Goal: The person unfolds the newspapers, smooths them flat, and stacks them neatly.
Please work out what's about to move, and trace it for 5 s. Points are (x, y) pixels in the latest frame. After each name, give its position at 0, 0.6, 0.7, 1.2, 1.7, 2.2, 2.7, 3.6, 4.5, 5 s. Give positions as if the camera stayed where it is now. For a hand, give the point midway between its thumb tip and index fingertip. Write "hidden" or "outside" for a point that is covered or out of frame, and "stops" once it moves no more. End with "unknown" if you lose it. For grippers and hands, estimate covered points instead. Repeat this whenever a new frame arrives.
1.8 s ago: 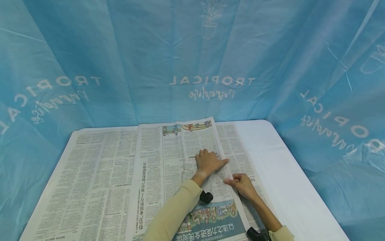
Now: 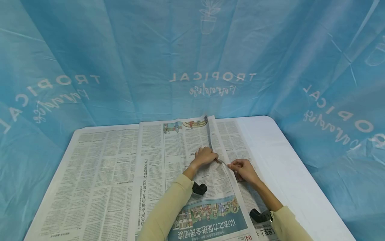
left hand: (217, 159) (210, 153) (209, 153) (201, 154) (193, 153) (181, 155) (171, 158) (155, 161) (141, 161) (126, 165)

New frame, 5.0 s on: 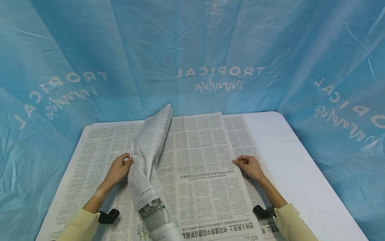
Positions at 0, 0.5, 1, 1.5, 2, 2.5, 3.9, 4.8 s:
newspaper sheet with colorful illustrations: (185, 174) (179, 174) (176, 174) (170, 174) (163, 174) stops
left hand: (133, 160) (121, 162) (113, 163) (102, 166) (90, 171) (85, 175) (71, 179) (61, 182)
right hand: (235, 163) (234, 162) (235, 163) (235, 163) (235, 163) (237, 163) (250, 162) (258, 162)

